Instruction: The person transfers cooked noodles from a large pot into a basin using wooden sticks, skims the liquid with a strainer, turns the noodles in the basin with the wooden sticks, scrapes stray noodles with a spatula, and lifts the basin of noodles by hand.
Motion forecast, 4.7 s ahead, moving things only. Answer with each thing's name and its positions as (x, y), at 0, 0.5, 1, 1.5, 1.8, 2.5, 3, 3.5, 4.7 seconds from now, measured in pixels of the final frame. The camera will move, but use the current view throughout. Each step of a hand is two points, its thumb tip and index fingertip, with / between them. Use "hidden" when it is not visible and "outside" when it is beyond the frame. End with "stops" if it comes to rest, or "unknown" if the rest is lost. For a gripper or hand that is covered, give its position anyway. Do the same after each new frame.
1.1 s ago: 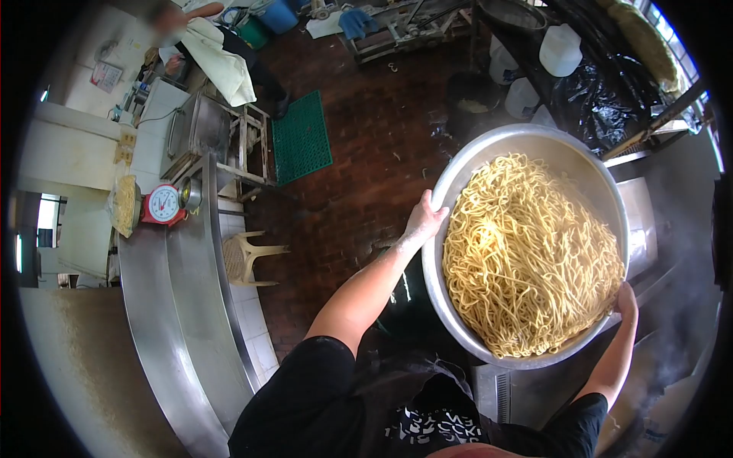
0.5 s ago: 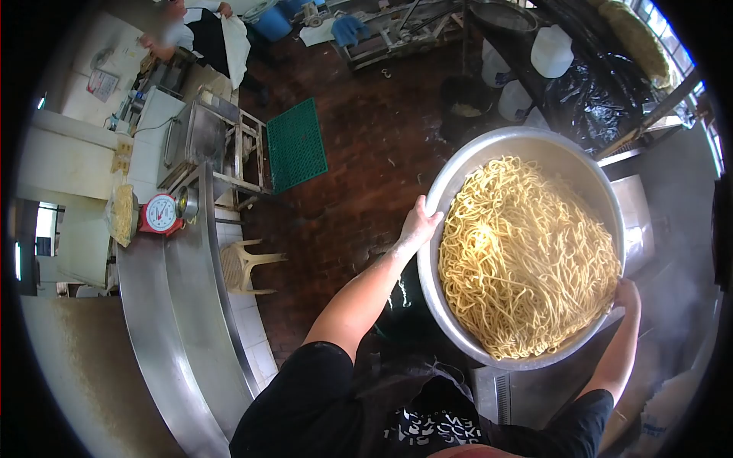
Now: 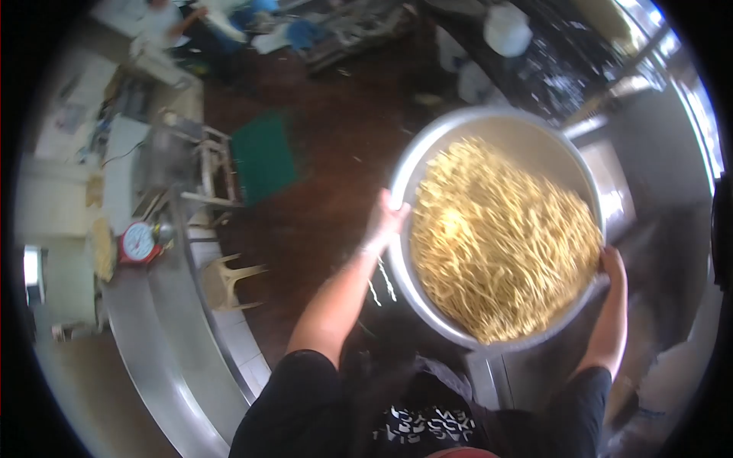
large metal basin of noodles: (496, 229) (499, 231) (498, 229) (489, 229) (487, 230) (486, 235) (473, 232) (461, 234) (497, 225)
left hand: (407, 205)/(392, 196) (407, 203)/(394, 189) (408, 195)/(392, 174) (405, 196)/(388, 174) (405, 197)/(387, 173) (422, 169)/(418, 154) (421, 166)/(423, 156) (425, 169)/(427, 157) (423, 166)/(420, 153)
right hand: (600, 246)/(597, 254) (601, 248)/(600, 253) (603, 248)/(601, 254) (603, 254)/(599, 257) (603, 253)/(600, 257) (594, 274)/(598, 266) (393, 292)/(393, 286) (427, 278)/(430, 272) (560, 244)/(566, 231)

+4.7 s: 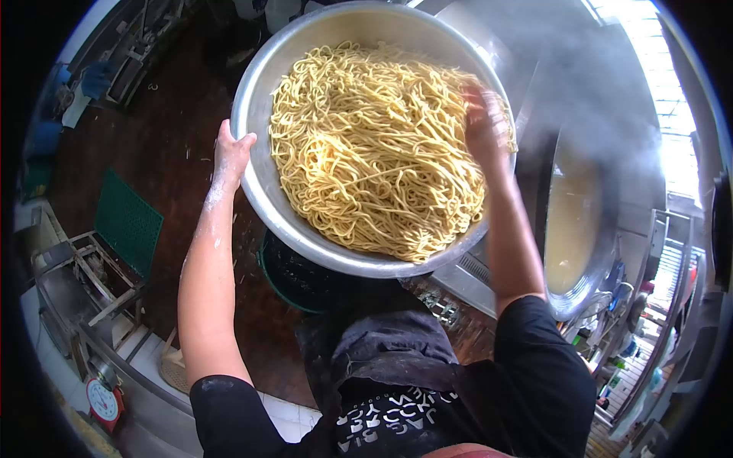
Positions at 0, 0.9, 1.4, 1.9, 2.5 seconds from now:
large metal basin of noodles: (373, 140) (370, 135) (364, 138) (360, 127) (326, 76)
left hand: (252, 135)/(241, 124) (257, 119)/(239, 101) (253, 123)/(237, 106) (250, 121)/(239, 109) (135, 203)/(127, 202)
right hand: (463, 119)/(460, 101) (504, 131)/(502, 136) (506, 133)/(501, 134) (502, 132)/(498, 131) (430, 29)/(420, 31)

